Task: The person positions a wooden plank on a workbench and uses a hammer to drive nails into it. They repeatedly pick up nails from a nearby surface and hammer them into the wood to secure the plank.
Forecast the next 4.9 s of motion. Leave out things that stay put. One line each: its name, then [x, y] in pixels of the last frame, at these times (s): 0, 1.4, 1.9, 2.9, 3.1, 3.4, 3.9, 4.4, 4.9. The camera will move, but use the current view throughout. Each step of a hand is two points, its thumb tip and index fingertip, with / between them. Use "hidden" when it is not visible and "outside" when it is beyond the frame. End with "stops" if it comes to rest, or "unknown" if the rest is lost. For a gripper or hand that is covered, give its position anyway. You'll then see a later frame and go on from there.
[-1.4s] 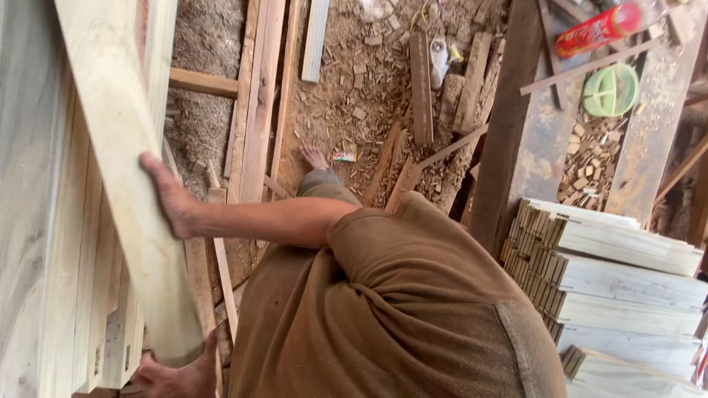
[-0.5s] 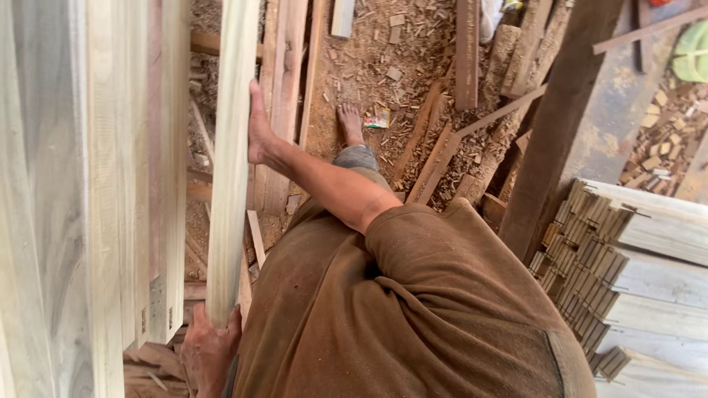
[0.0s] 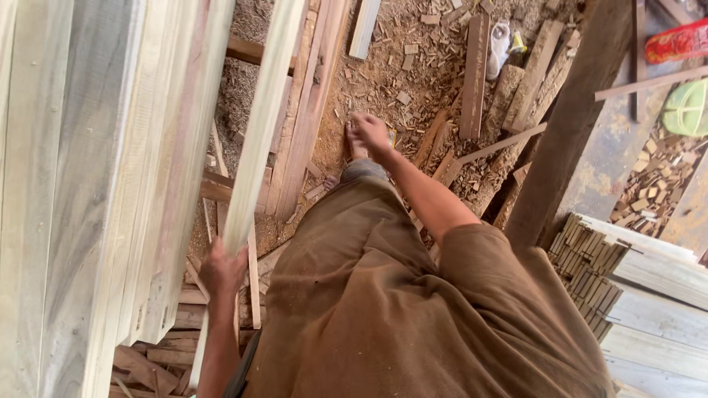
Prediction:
long pale wooden plank: [260, 127] outside outside outside outside outside outside outside outside
left hand: [245, 246]/[225, 241] [326, 98]/[275, 55] [313, 68]/[272, 38] [307, 98]/[270, 63] [318, 106]/[277, 72] [319, 111]/[279, 79] [314, 94]/[277, 61] [298, 160]/[253, 135] [288, 176]/[256, 161]
right hand: [356, 115]/[354, 120] outside outside outside outside outside outside outside [325, 27]/outside

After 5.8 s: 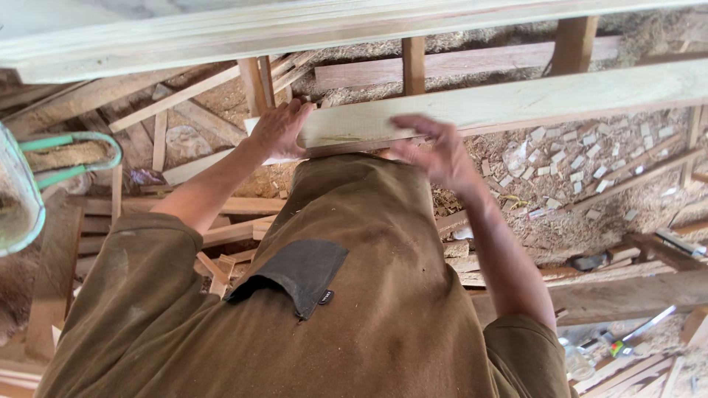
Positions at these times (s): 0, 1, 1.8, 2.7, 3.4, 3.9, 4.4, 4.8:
long pale wooden plank: [503, 107] [548, 103] outside hidden hidden hidden outside outside
left hand: [305, 158]/[306, 110] [489, 118]/[532, 77] [614, 147]/[666, 126] outside [691, 240]/[687, 230] [648, 315]/[648, 309] [616, 361]/[612, 369] [609, 355]/[600, 364]
right hand: [396, 149]/[391, 123] outside [661, 299]/[650, 293] [584, 288]/[579, 284] [523, 351]/[521, 348] outside [475, 382]/[472, 385] [466, 356]/[466, 359]

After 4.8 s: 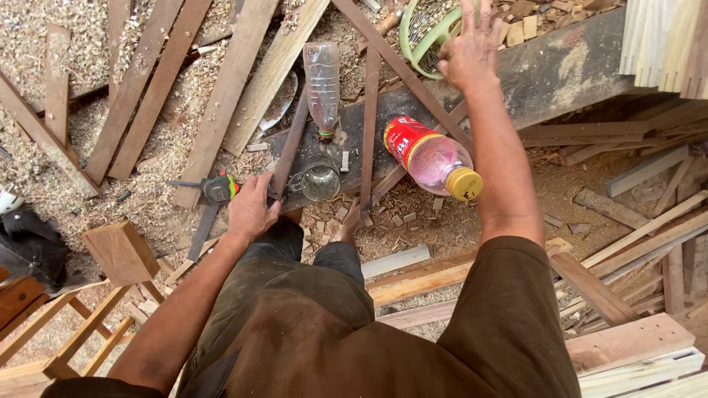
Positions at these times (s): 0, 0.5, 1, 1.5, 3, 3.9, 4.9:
claw hammer with wooden handle: [288, 153] [288, 153] [266, 129] hidden [564, 357] outside outside
left hand: [280, 205]/[271, 175] [278, 186]/[281, 173] [270, 180]/[265, 161] [286, 112]/[286, 90] [578, 387]/[578, 379] outside outside
right hand: [445, 64]/[444, 58] [450, 54]/[456, 56] [484, 199]/[492, 195] [440, 326]/[441, 324] outside outside outside

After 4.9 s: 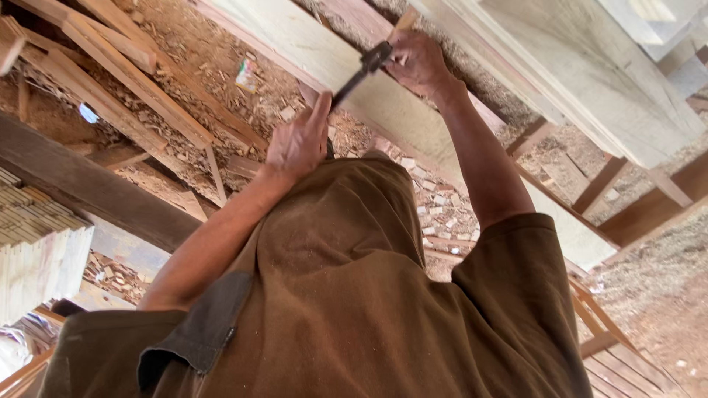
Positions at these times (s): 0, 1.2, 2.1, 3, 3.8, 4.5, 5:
long pale wooden plank: [393, 111] [393, 111] [393, 111] [389, 102] [427, 127] [422, 121] [400, 123]
claw hammer with wooden handle: [350, 85] [357, 82] [350, 75] [293, 103] [312, 118] [305, 137] [262, 144]
left hand: [328, 119]/[323, 84] [337, 122]/[332, 86] [330, 115]/[323, 84] [289, 140]/[276, 118] [311, 150]/[306, 138] [308, 164]/[300, 155] [275, 167]/[267, 160]
right hand: [384, 59]/[381, 55] [384, 89]/[389, 81] [384, 91]/[393, 81] [370, 122]/[400, 79] [366, 123]/[404, 74] [373, 123]/[407, 74] [376, 123]/[407, 77]

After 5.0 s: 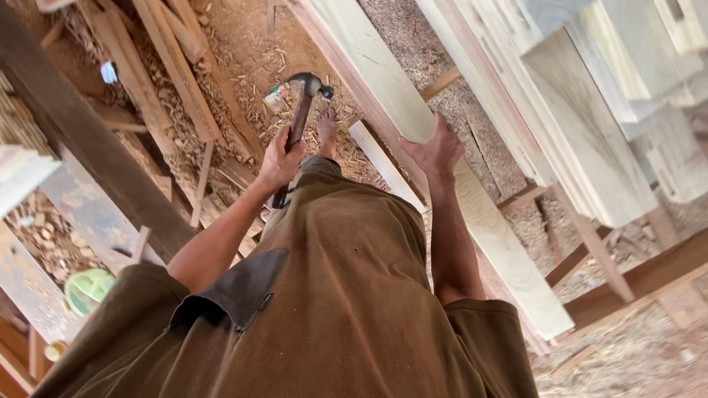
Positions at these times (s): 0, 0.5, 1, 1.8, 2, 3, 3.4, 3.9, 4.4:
long pale wooden plank: [426, 138] [412, 104] [365, 18] [464, 165] [483, 193] stops
claw hammer with wooden handle: [299, 119] [272, 148] [249, 220] [246, 360] [246, 373] [220, 369] stops
left hand: [302, 143]/[296, 136] [280, 167]/[277, 166] [259, 236]/[256, 232] [258, 367]/[252, 363] [258, 379]/[254, 374] [229, 373]/[233, 375] [226, 374]/[229, 376] [228, 374]/[231, 376] [229, 381]/[231, 380]
right hand: [399, 141]/[436, 112] [404, 140]/[438, 107] [400, 134]/[434, 91] [212, 284]/[209, 281] [190, 290]/[187, 286] [123, 262]/[115, 258] [123, 261]/[118, 256] [123, 261]/[121, 261] [78, 267]/[82, 263]

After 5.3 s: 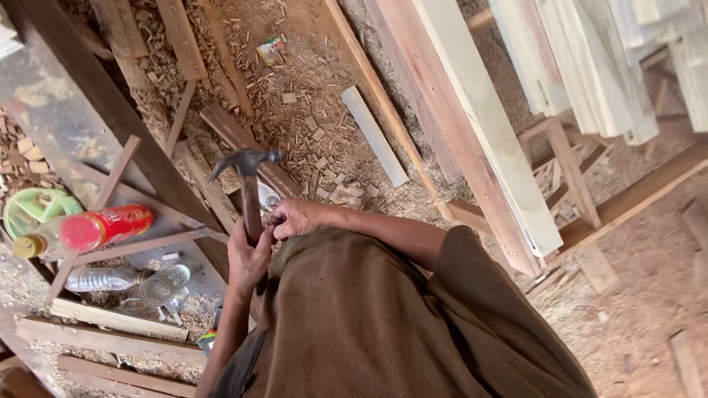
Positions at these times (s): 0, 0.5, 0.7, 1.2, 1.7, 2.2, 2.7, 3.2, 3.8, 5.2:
claw hammer with wooden handle: [251, 205] [378, 160] [429, 155] [491, 133] [529, 149] [533, 215] [537, 242] [559, 241] [544, 233] [543, 229]
small metal nail: hidden hidden hidden hidden [490, 177] [547, 259] [547, 253] stops
left hand: [270, 226]/[262, 225] [386, 189]/[381, 186] [434, 184]/[431, 180] [482, 164]/[479, 160] [516, 177]/[513, 169] [518, 238]/[517, 231] [525, 256]/[518, 250] [547, 251]/[542, 241] [527, 238]/[525, 227] [529, 237]/[530, 218]
right hand: [277, 234]/[275, 235] [389, 186]/[387, 195] [423, 188]/[416, 203] [468, 177]/[463, 174] [494, 185]/[490, 180] [547, 259]/[545, 257] [551, 253]/[548, 252] [547, 251]/[543, 252] stops

